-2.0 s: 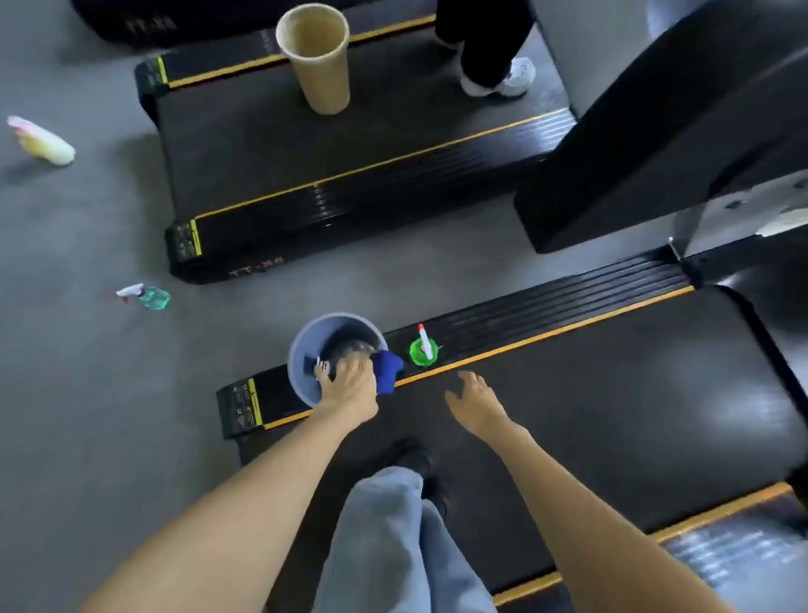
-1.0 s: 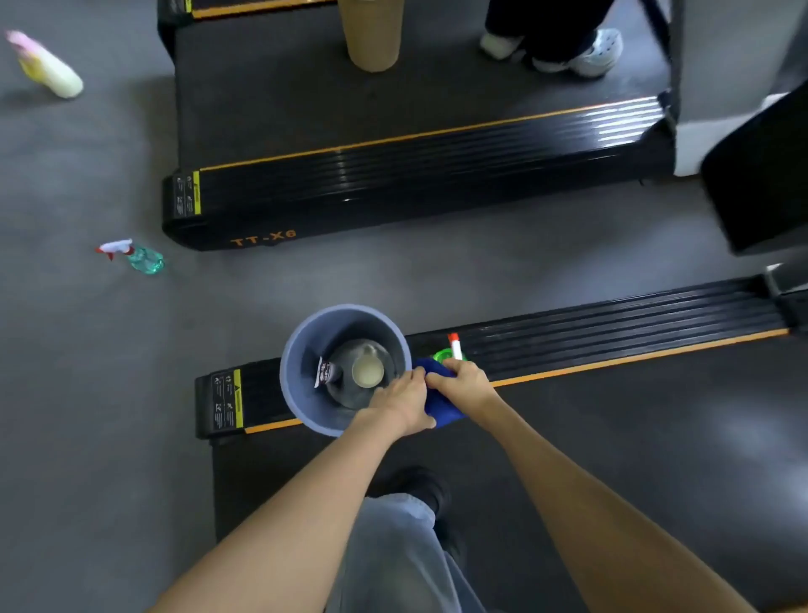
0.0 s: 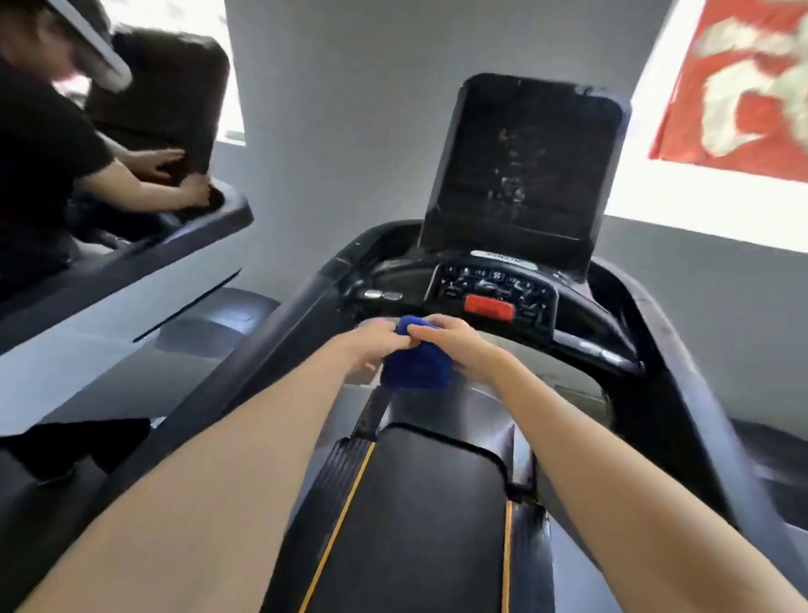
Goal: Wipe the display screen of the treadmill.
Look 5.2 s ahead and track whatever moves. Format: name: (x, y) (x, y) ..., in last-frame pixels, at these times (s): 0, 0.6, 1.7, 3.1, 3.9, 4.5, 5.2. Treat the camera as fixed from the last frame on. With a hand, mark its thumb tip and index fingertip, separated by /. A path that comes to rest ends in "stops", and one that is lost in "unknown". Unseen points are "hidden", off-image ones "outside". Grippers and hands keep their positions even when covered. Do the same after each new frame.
blue rag: (415, 358) (489, 133) (539, 45) (478, 78) (467, 76) (474, 83) (511, 72)
left hand: (415, 339)/(415, 346) (498, 114)/(500, 115) (472, 93)/(467, 89) (462, 100)/(458, 101) (460, 110)/(452, 113) (461, 112)/(451, 116) (454, 117)/(458, 121)
right hand: (405, 331)/(410, 336) (503, 119)/(498, 126) (546, 32)/(551, 33) (483, 89)/(471, 74) (460, 86)/(457, 81) (466, 105)/(459, 90) (507, 79)/(503, 67)

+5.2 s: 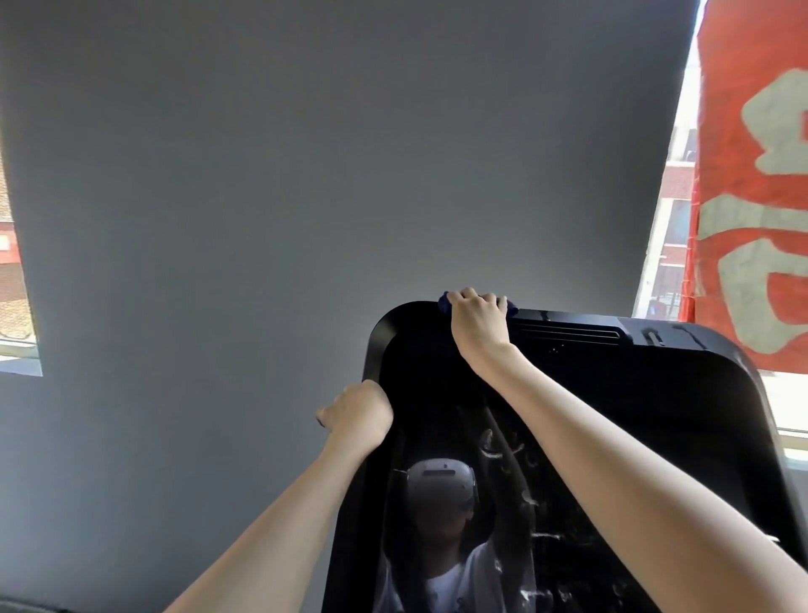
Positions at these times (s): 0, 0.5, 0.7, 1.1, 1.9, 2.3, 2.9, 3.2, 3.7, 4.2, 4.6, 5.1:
blue rag: (477, 305) (477, 308) (556, 308) (505, 314) (401, 314) (380, 323) (379, 330) (368, 371) (373, 389) (392, 381) (407, 350) (450, 337)
left hand: (364, 412)/(373, 414) (363, 401)/(366, 405) (363, 401)/(364, 405) (362, 401)/(368, 406) (377, 394)/(361, 400) (376, 393)/(355, 404) (381, 397)/(360, 405) (379, 449)/(352, 453) (370, 445)/(354, 442) stops
right hand: (470, 318)/(456, 292) (499, 325)/(473, 300) (578, 323)/(550, 301) (502, 319)/(486, 301) (381, 333)/(370, 314) (367, 336)/(358, 324) (374, 352)/(353, 340) (363, 399)/(341, 388) (388, 418)/(352, 398) (398, 416)/(374, 378) (412, 392)/(408, 342) (449, 372)/(464, 328)

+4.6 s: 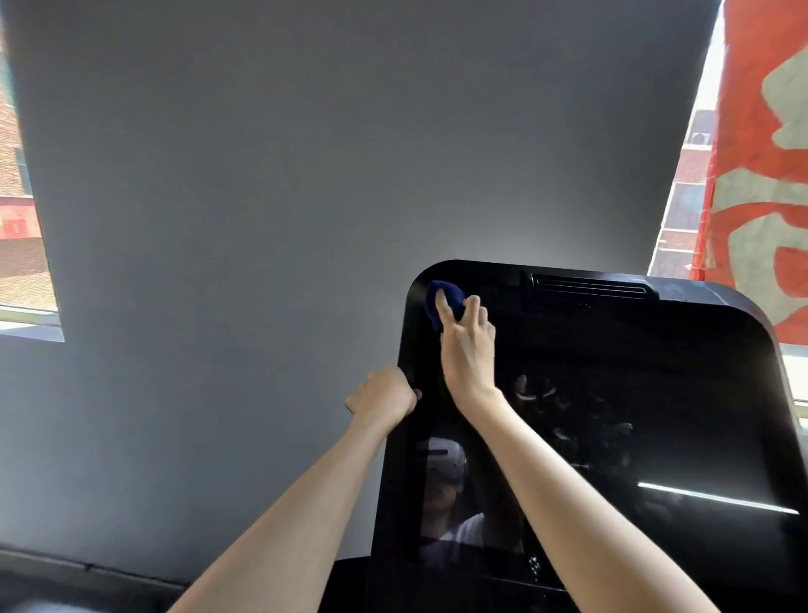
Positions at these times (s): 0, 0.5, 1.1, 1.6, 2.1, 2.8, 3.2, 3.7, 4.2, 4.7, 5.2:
blue rag: (446, 303) (487, 292) (433, 297) (424, 301) (416, 358) (417, 362) (463, 352) (467, 351) (444, 323) (444, 278) (420, 275)
left hand: (417, 389)/(396, 392) (417, 391)/(393, 389) (418, 389)/(389, 383) (419, 388)/(393, 400) (414, 426)/(387, 417) (415, 427)/(384, 422) (412, 428)/(389, 425) (418, 430)/(391, 422) (413, 429)/(391, 413) (410, 428)/(390, 408) (405, 426)/(392, 414)
right hand: (449, 343)/(447, 296) (485, 324)/(501, 283) (438, 318)/(437, 272) (411, 313)/(409, 301) (398, 384)/(385, 372) (432, 373)/(394, 346) (446, 375)/(430, 332) (460, 369)/(439, 330) (440, 340)/(419, 299) (427, 285)/(416, 278) (410, 274)/(405, 267)

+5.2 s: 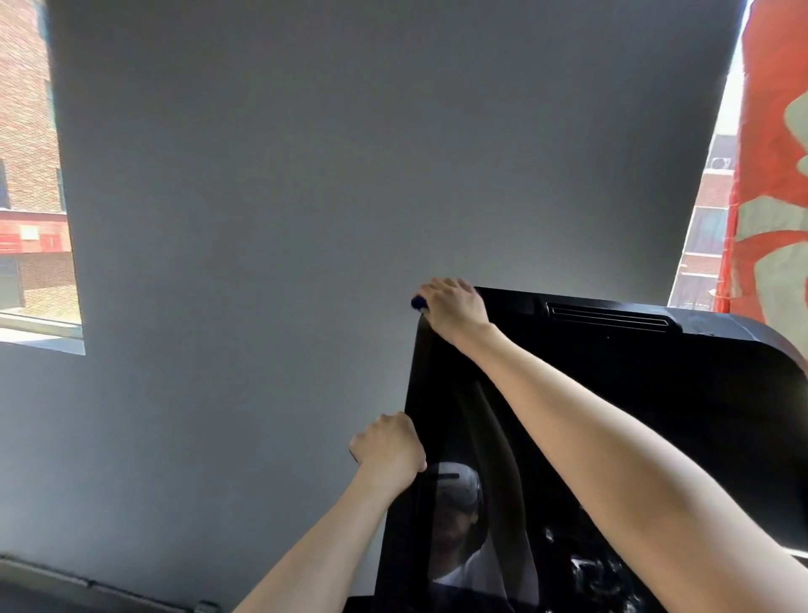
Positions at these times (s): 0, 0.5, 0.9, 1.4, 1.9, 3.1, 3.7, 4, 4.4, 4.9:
blue rag: (433, 301) (412, 364) (425, 300) (511, 291) (497, 319) (629, 302) (703, 316) (740, 314) (706, 316) (712, 327)
left hand: (414, 458)/(400, 444) (418, 459)/(403, 429) (416, 458)/(397, 438) (422, 460)/(401, 447) (415, 458)/(410, 452) (572, 340)/(588, 298) (575, 343)/(583, 300) (579, 344)/(578, 305) (574, 347)/(577, 302) (571, 341)/(585, 297)
right hand: (422, 300)/(418, 293) (392, 403)/(384, 397) (415, 302)/(414, 293) (493, 295)/(500, 278) (514, 345)/(485, 308) (637, 311)/(613, 293) (712, 320)/(694, 299) (755, 326)/(735, 303) (717, 316)/(698, 295) (705, 359)/(696, 318)

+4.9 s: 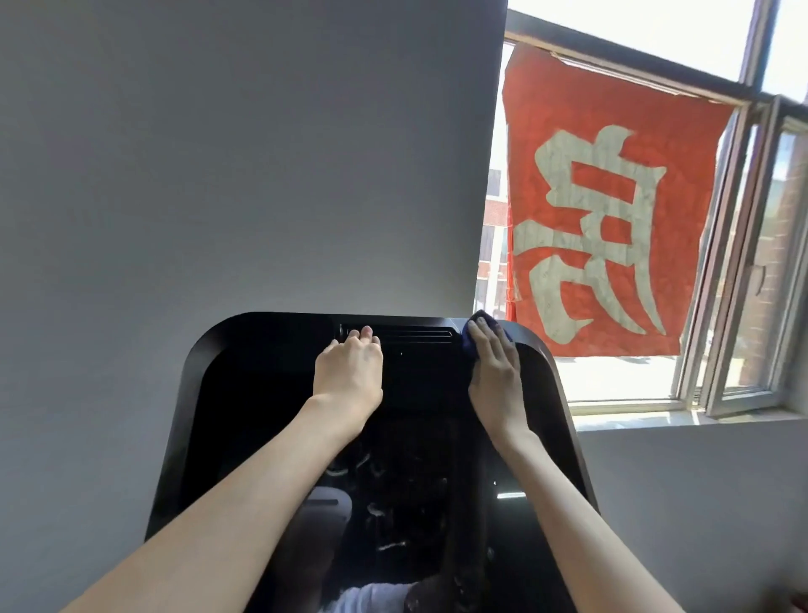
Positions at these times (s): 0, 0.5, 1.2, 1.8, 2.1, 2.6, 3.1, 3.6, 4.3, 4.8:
blue rag: (485, 334) (512, 378) (498, 383) (310, 393) (273, 412) (252, 416) (323, 385) (244, 432) (259, 459) (409, 393)
left hand: (362, 364)/(374, 315) (364, 370)/(373, 317) (341, 383)/(366, 322) (252, 454)/(269, 391) (199, 496)/(178, 410) (173, 570)/(144, 538) (176, 565)/(157, 549) (176, 567)/(155, 552) (172, 577)/(153, 564) (173, 562)/(147, 562)
right hand: (482, 363)/(473, 326) (533, 425)/(510, 367) (497, 407)/(490, 361) (313, 415)/(289, 361) (280, 436)/(238, 393) (259, 447)/(223, 383) (321, 418)/(322, 345) (247, 462)/(202, 410) (230, 527)/(220, 468) (403, 394)/(415, 370)

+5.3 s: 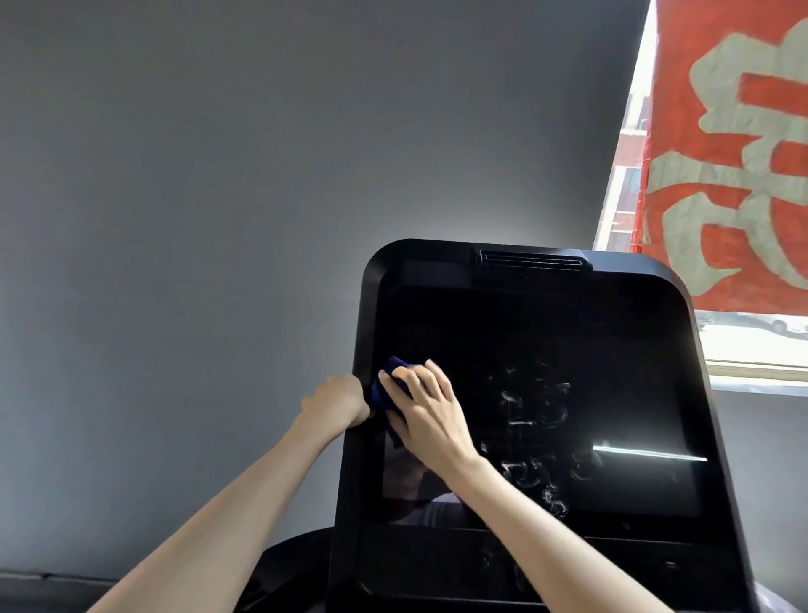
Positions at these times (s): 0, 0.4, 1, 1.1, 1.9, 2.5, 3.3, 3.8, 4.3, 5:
blue rag: (395, 383) (560, 317) (496, 339) (564, 321) (563, 355) (577, 366) (430, 456) (427, 342) (434, 283) (346, 394)
left hand: (366, 408)/(352, 404) (369, 405)/(348, 414) (367, 407)/(350, 403) (365, 407)/(350, 410) (355, 405)/(353, 408) (351, 409)/(354, 415) (367, 406)/(352, 413) (373, 405)/(359, 403) (365, 444)/(340, 437) (319, 473)/(315, 479)
right hand: (390, 410)/(385, 372) (557, 329)/(556, 295) (504, 364)/(481, 325) (570, 341)/(558, 304) (556, 384)/(558, 333) (574, 395)/(572, 345) (430, 492)/(403, 437) (429, 370)/(406, 325) (437, 300)/(417, 257) (343, 429)/(330, 429)

